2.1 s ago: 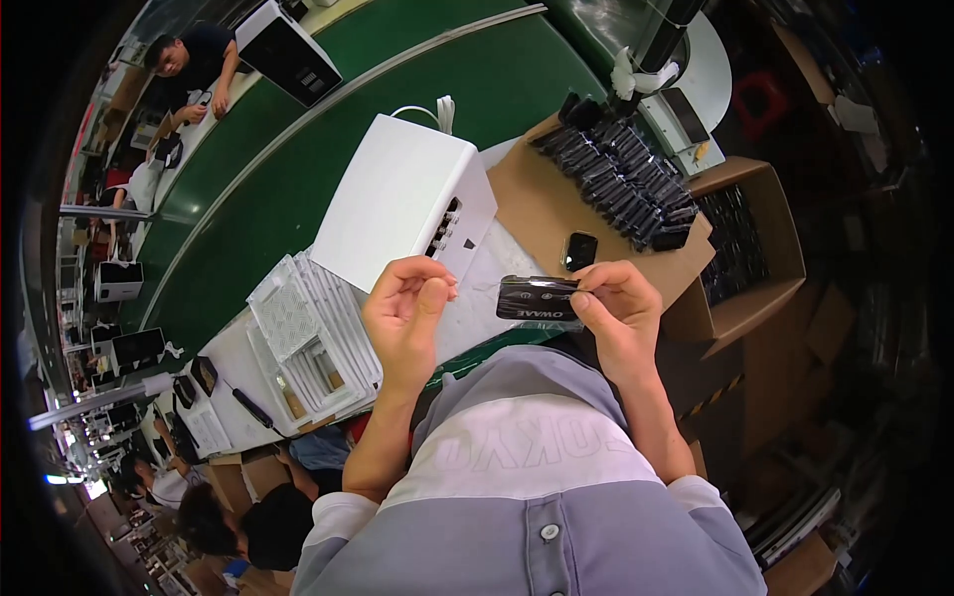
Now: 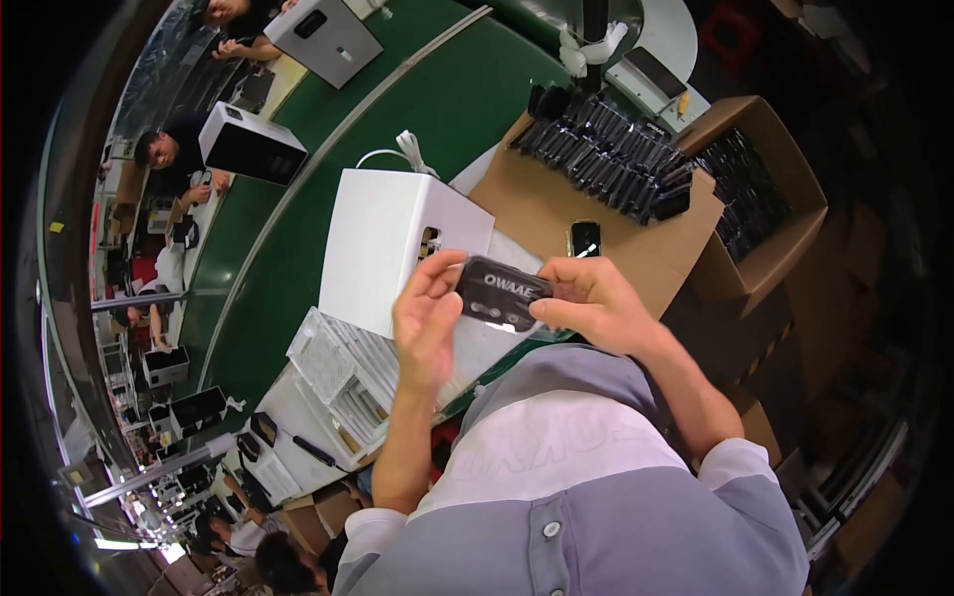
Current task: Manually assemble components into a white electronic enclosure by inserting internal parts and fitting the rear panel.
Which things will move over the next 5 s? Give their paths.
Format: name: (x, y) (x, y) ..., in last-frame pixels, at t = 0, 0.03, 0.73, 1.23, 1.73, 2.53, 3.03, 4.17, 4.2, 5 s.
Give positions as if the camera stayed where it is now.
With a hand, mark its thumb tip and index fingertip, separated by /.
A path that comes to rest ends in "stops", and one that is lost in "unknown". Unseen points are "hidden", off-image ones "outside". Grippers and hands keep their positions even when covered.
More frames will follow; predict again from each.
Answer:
white enclosure with power cord: (395, 246) (395, 246) (395, 246) (395, 246) (395, 246) (392, 263) (388, 265) (387, 256) (386, 256) (395, 259)
black OWAAE control panel: (502, 294) (502, 299) (510, 300) (510, 269) (496, 253) (473, 245) (435, 244) (430, 241) (428, 240) (431, 255)
left hand: (457, 297)/(457, 259) (460, 298)/(460, 261) (462, 298)/(460, 282) (485, 302)/(485, 296) (438, 306)/(414, 267) (329, 274)/(338, 276) (345, 257)/(330, 243) (352, 249)/(335, 240) stops
right hand: (536, 299)/(534, 292) (537, 305)/(536, 299) (564, 277)/(554, 272) (546, 276)/(531, 286) (508, 245)/(514, 263) (474, 241)/(490, 255) (437, 240)/(456, 248) (421, 242)/(448, 243) (420, 240)/(447, 243) (487, 320)/(489, 322)

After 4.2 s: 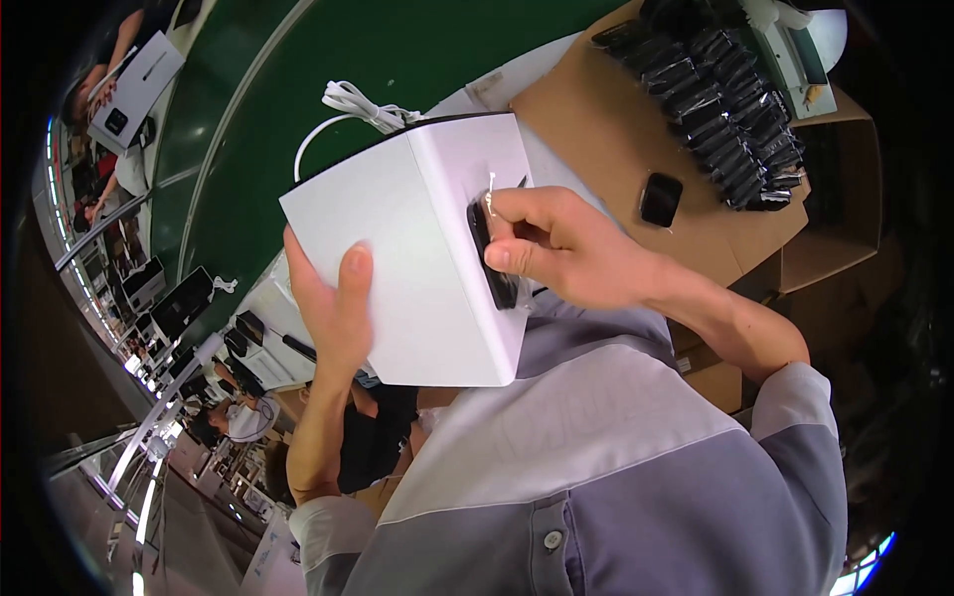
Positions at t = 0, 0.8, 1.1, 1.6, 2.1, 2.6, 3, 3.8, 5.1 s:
white enclosure with power cord: (414, 250) (424, 244) (425, 236) (416, 226) (402, 224) (427, 180) outside hidden hidden
black OWAAE control panel: (493, 253) (499, 261) (495, 255) (480, 243) (422, 234) (588, 195) hidden hidden hidden
left hand: (358, 245)/(322, 200) (349, 237)/(326, 194) (335, 230)/(322, 191) (326, 227)/(319, 203) (293, 270)/(304, 238) (354, 145)/(352, 144) unknown
right hand: (482, 255)/(523, 259) (548, 338)/(547, 331) (602, 134)/(595, 72) (535, 227)/(549, 189) (543, 204)/(538, 198) (551, 183)/(549, 179) (552, 187)/(551, 182) (549, 194)/(549, 189) outside

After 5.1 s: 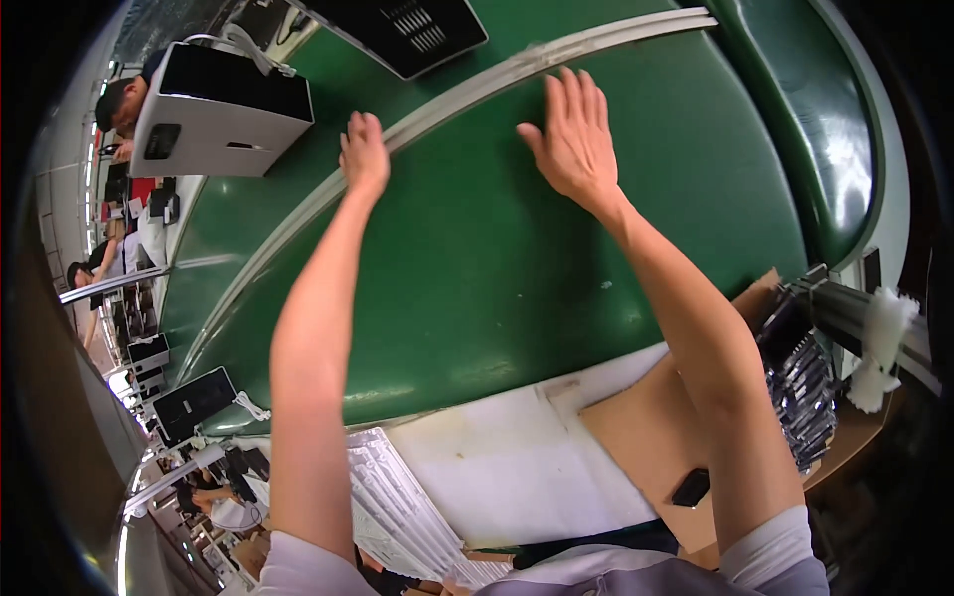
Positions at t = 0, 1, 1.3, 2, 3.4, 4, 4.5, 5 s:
left hand: (373, 116)/(351, 110) (580, 238)/(542, 190) (599, 402)/(576, 374) (560, 484)/(539, 464) (572, 484)/(556, 463) (570, 482)/(554, 460) (571, 481)/(554, 460) (575, 500)/(550, 488)
right hand: (529, 119)/(555, 76) (571, 101)/(586, 58) (530, 216)/(547, 178) (559, 471)/(565, 444) (573, 470)/(583, 444) (571, 469)/(581, 443) (569, 468)/(581, 442) (565, 465)/(569, 442)

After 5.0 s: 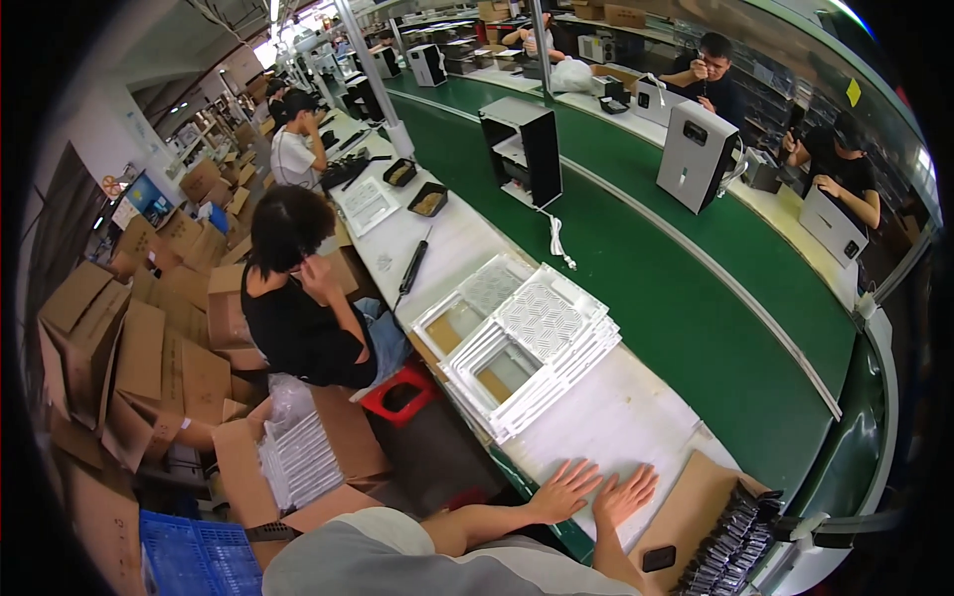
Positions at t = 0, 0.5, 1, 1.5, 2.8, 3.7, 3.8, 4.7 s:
left hand: (586, 502)/(602, 476) (558, 508)/(582, 482) (559, 512)/(582, 484) (558, 513)/(584, 481) (559, 500)/(582, 475) (550, 495)/(543, 496) (530, 490)/(524, 491) (511, 462)/(500, 464)
right hand: (617, 476)/(645, 466) (621, 477)/(645, 466) (622, 477)/(646, 465) (624, 476)/(647, 466) (611, 493)/(602, 507) (596, 511)/(587, 513) (586, 515)/(578, 516) (567, 546)/(570, 552)

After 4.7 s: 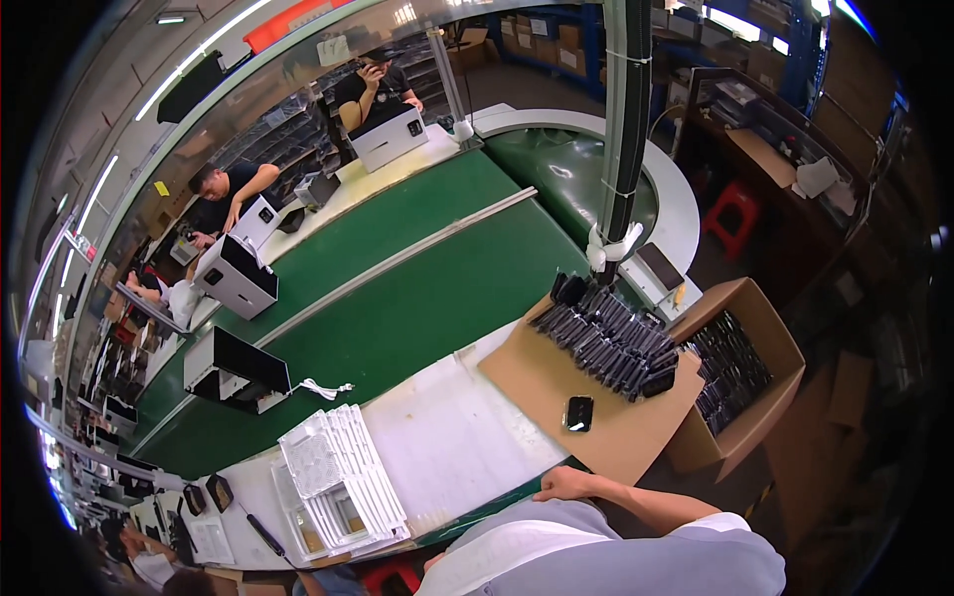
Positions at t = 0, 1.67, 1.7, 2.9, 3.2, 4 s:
white enclosure with power cord: (237, 371) (237, 371) (237, 371) (237, 371) (271, 349) (308, 288)
left hand: (453, 524)/(455, 533) (485, 564)/(493, 571) (484, 564)/(491, 571) (239, 394)/(214, 359) (256, 364)/(242, 330) (260, 234)/(273, 196)
right hand: (535, 499)/(549, 495) (600, 493)/(613, 501) (599, 493)/(613, 501) (482, 452)/(493, 470) (498, 462)/(501, 475) (481, 383)/(456, 397)

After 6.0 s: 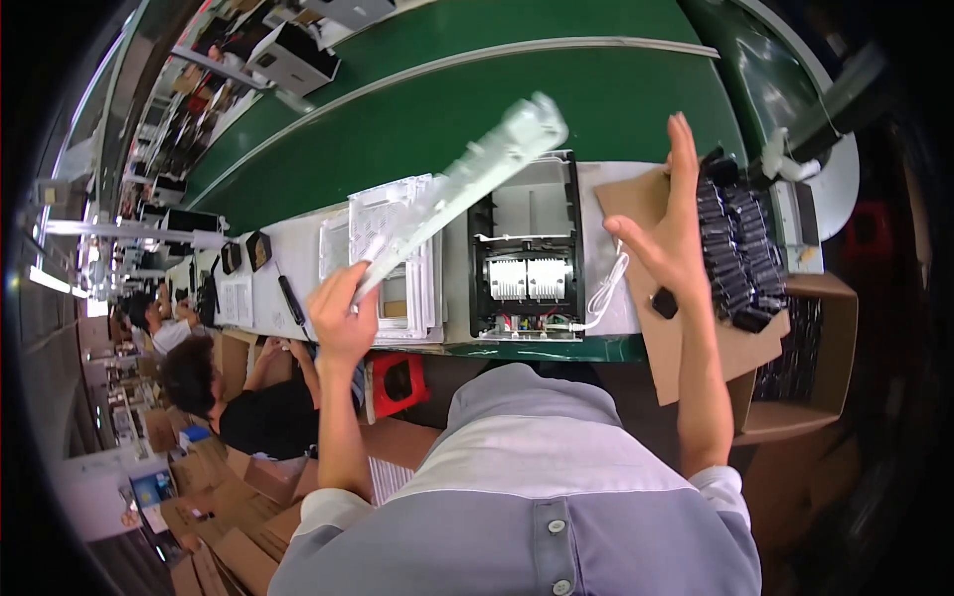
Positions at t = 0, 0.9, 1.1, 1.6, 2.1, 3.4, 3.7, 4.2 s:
white vented rear panel: (455, 197) (544, 262) (537, 256) (539, 251) (538, 251) (532, 245) (539, 254) (540, 243)
left hand: (372, 279)/(364, 266) (504, 175)/(505, 160) (508, 165)/(511, 152) (510, 163)/(514, 152) (515, 163)/(515, 155) (516, 162)/(516, 137) (525, 299)/(533, 285) (519, 328)/(517, 314)
right hand: (617, 193)/(673, 122) (564, 355)/(543, 364) (549, 335)/(528, 354) (538, 337)/(523, 347) (527, 341)/(521, 348) (469, 294)/(485, 256) (603, 382)/(628, 373) (667, 325)/(667, 329)

